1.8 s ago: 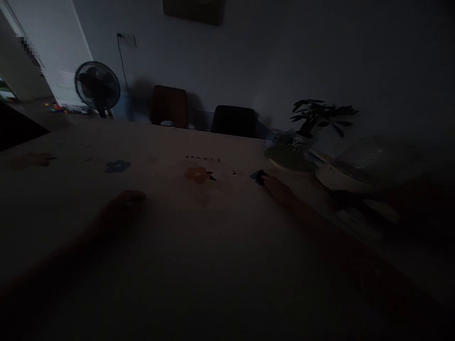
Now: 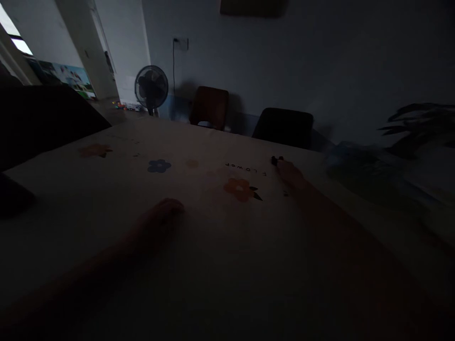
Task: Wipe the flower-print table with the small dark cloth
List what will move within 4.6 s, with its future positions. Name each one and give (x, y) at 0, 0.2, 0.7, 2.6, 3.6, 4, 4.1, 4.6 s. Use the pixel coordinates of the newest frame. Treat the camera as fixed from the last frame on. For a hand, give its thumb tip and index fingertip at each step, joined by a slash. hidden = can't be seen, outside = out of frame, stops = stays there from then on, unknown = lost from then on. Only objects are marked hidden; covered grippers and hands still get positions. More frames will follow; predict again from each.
small dark cloth: (277, 160) (272, 175) (257, 276) (221, 205) (216, 161) (217, 152) (211, 155) (187, 241)
left hand: (178, 212)/(182, 212) (177, 212)/(182, 210) (177, 213)/(183, 209) (170, 203)/(179, 198) (171, 208)/(181, 201) (171, 205)/(179, 197) (168, 204)/(176, 195) (150, 186)/(155, 176)
right hand: (273, 165)/(273, 164) (276, 179)/(271, 175) (270, 296)/(255, 280) (227, 212)/(216, 203) (218, 165)/(213, 166) (215, 155)/(211, 156) (211, 159)/(207, 162) (197, 252)/(181, 245)

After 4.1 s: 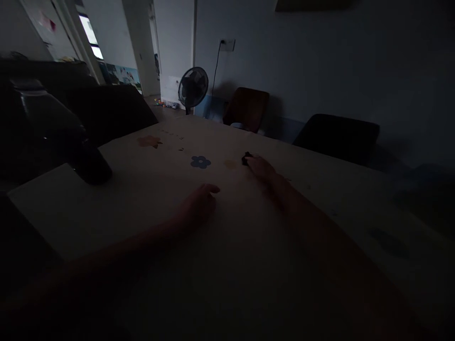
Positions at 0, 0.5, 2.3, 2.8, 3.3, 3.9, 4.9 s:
small dark cloth: (247, 159) (223, 238) hidden hidden hidden (230, 188) hidden
left hand: (208, 199)/(215, 193) (194, 180)/(199, 172) (205, 193)/(208, 187) (209, 195)/(214, 189) (208, 185)/(210, 179) (197, 180)/(200, 172) (190, 169)/(192, 158)
right hand: (247, 163)/(242, 165) (232, 251)/(216, 240) unknown

